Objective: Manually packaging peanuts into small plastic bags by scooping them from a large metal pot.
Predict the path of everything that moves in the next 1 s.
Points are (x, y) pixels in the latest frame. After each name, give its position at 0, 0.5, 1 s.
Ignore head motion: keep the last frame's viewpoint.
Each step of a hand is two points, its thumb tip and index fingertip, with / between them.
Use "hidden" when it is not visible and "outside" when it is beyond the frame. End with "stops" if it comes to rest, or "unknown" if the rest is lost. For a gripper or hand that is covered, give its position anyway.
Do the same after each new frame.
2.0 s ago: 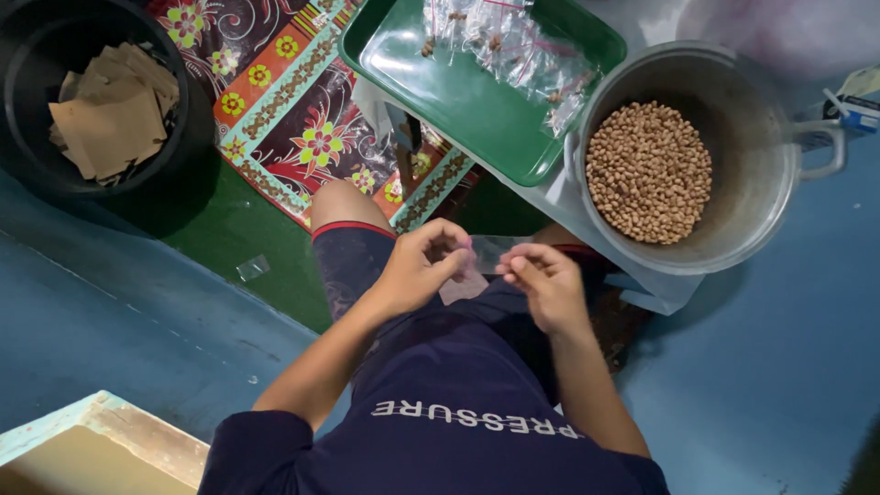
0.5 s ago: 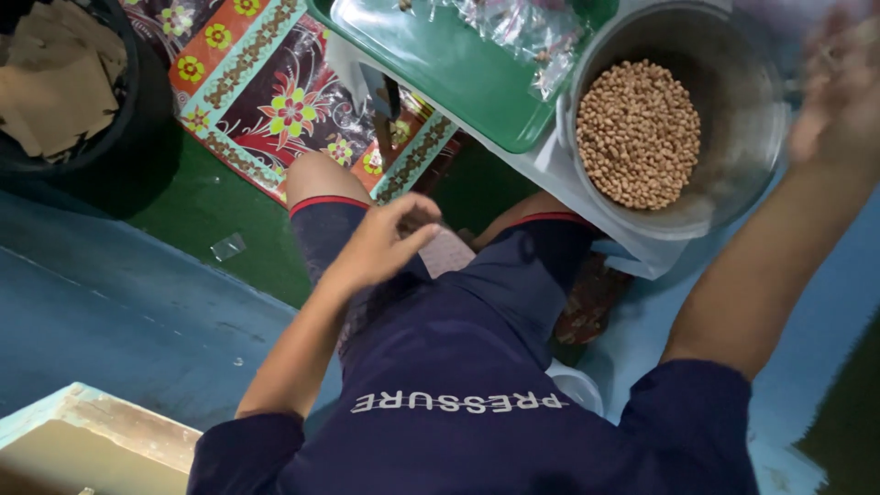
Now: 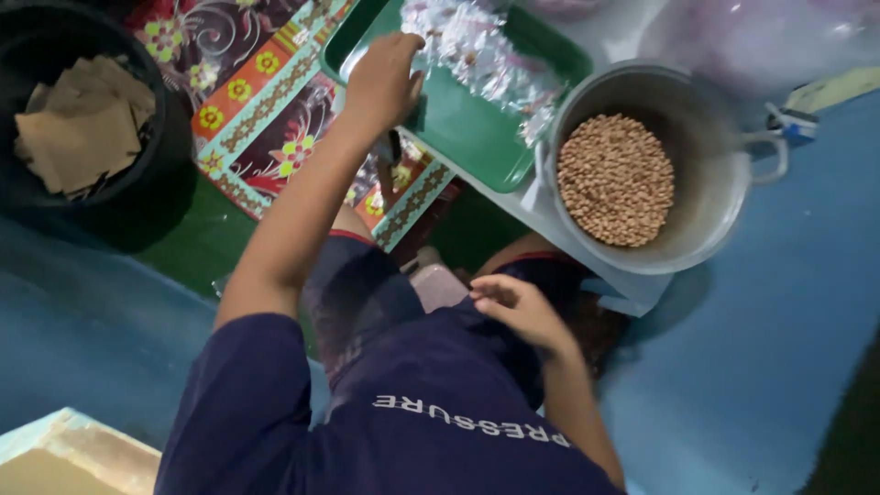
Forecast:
small clear plastic zip bag: hidden (416, 70) (420, 179)
left hand: (417, 77)/(419, 47) (418, 61)/(409, 57) (443, 167)/(434, 152)
right hand: (483, 309)/(474, 289) (476, 288)/(470, 278) (453, 293)/(472, 234)

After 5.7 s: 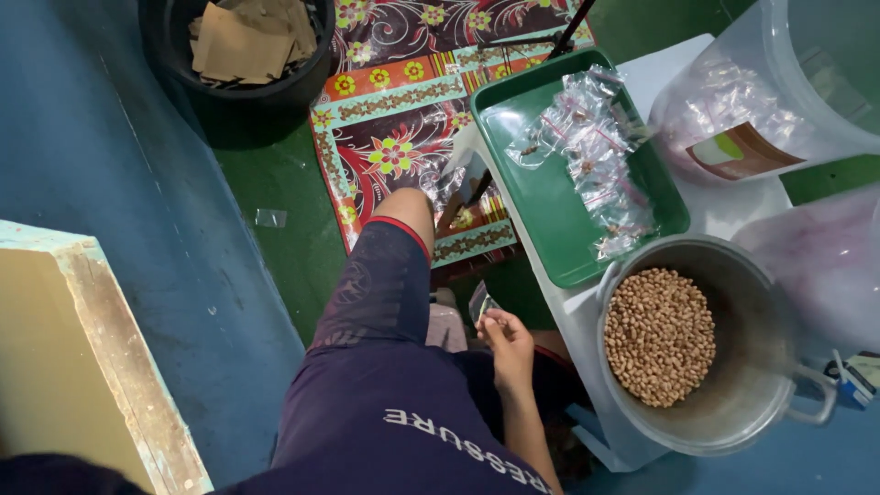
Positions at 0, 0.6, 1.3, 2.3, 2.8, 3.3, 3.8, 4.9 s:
small clear plastic zip bag: (483, 305) (474, 323) (480, 313) (466, 328) (467, 324) (480, 318) (688, 333) hidden
left hand: (108, 87)/(104, 54) (476, 312)/(477, 307) (475, 311)/(475, 309) (462, 321)/(458, 326) (455, 321)/(468, 309) (456, 300)/(460, 285) (446, 307)/(451, 300) (440, 309)/(445, 301)
right hand: (488, 321)/(489, 311) (485, 341)/(487, 330) (504, 331)/(523, 322) (472, 331)/(477, 325) (484, 334)/(492, 313) (510, 343)/(517, 331) (720, 355)/(732, 342) unknown

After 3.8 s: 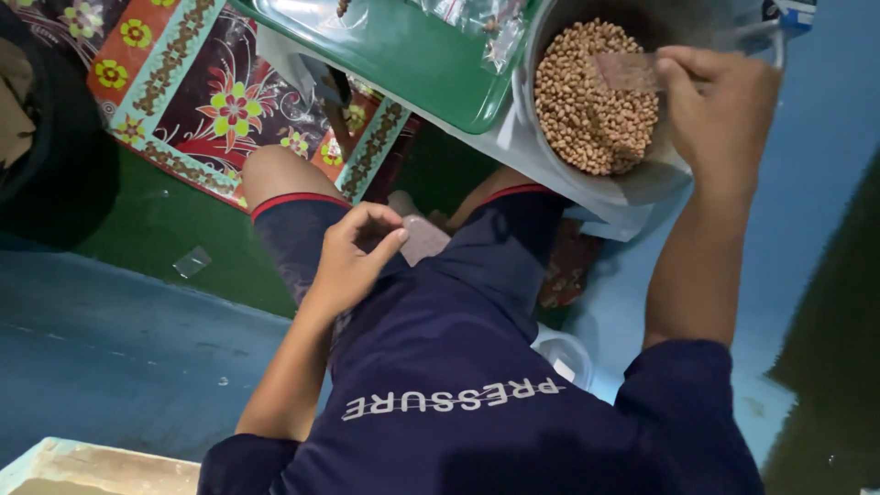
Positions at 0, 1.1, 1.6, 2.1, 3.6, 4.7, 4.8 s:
small clear plastic zip bag: (346, 8) (346, 8) (346, 8) outside (448, 220) (440, 218) (435, 217)
left hand: (401, 236)/(399, 227) (399, 240)/(397, 229) (396, 86)/(388, 56) (350, 24)/(348, 28) (438, 242)/(439, 235) (439, 237)/(437, 239) (440, 244)/(437, 242)

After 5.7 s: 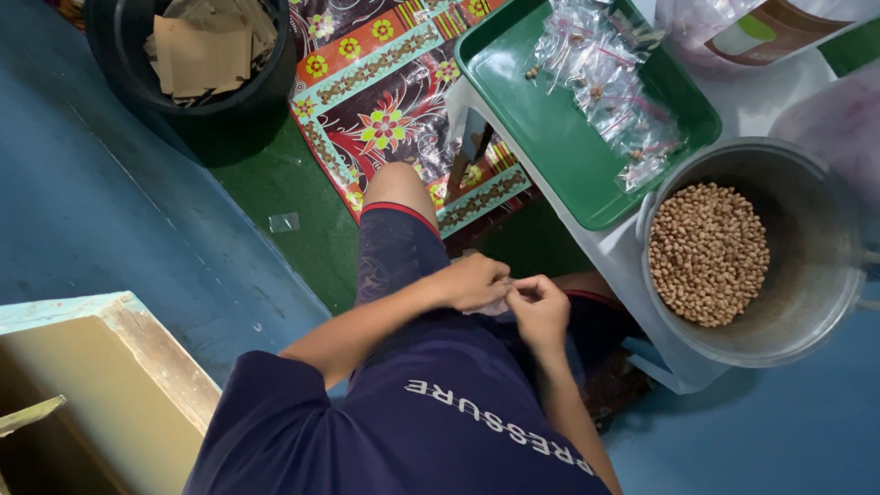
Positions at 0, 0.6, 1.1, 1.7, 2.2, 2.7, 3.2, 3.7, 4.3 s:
small clear plastic zip bag: (506, 287) (505, 279) (523, 283) (735, 247) (812, 219) hidden hidden hidden hidden
small clear plastic zip bag: hidden hidden hidden hidden hidden hidden (628, 131) (606, 125) (511, 284)
left hand: (503, 288)/(497, 295) (501, 279)/(496, 274) (507, 282)/(495, 287) (506, 283)/(500, 284) (495, 280)/(492, 279) (496, 281)/(495, 279) (579, 162)/(594, 141) (588, 140)/(582, 140) (491, 265)/(499, 268)
right hand: (509, 293)/(512, 285) (517, 291)/(519, 283) (549, 287)/(546, 277) (787, 277)/(795, 260) (863, 237)/(854, 225) outside (524, 348)/(525, 316) (506, 356)/(510, 318) (520, 290)/(519, 274)

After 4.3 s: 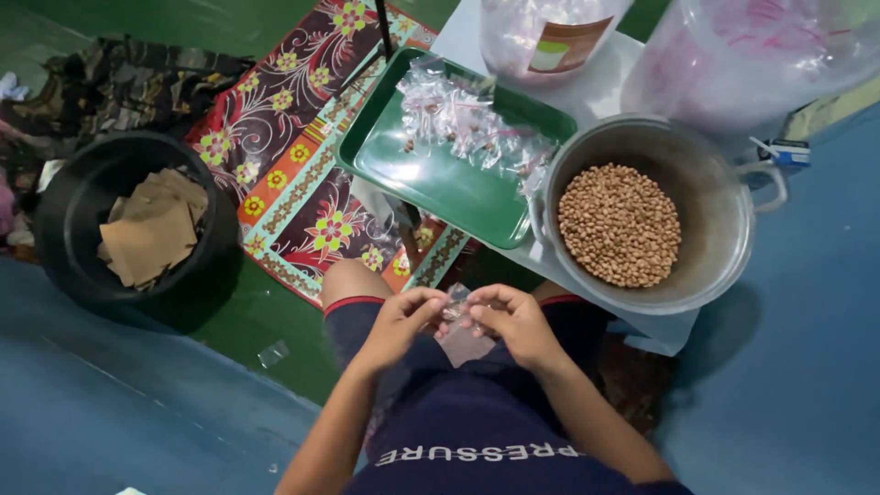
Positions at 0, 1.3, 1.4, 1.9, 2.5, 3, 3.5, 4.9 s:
small clear plastic zip bag: (458, 309) (481, 303) (478, 307) (481, 303) (481, 303) (482, 300) (505, 289) hidden
left hand: (437, 299)/(448, 298) (476, 327)/(470, 319) (477, 327)/(470, 320) (478, 315)/(475, 316) (478, 313)/(470, 313) (472, 306)/(467, 310) (468, 300)/(466, 307) (445, 309)/(442, 307)
right hand: (473, 310)/(468, 295) (473, 322)/(478, 313) (476, 320)/(479, 312) (483, 314)/(481, 311) (488, 317)/(491, 310) (492, 301)/(492, 277) (546, 291)/(546, 277) (681, 136)/(703, 104)

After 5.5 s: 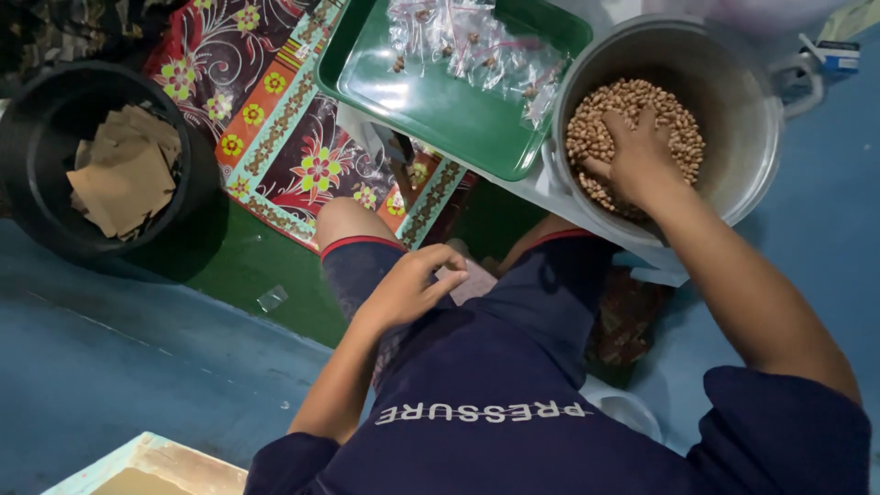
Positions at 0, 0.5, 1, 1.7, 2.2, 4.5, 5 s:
handful of peanuts: (633, 138) (702, 120) (722, 86) (634, 143) (725, 98) hidden (652, 162)
left hand: (463, 274)/(460, 273) (405, 261)/(399, 248) (390, 250)/(384, 247) stops
right hand: (586, 160)/(610, 123) (694, 84)/(689, 108) (747, 48)/(741, 50) (601, 157)/(619, 110) (763, 51)/(739, 76) unknown

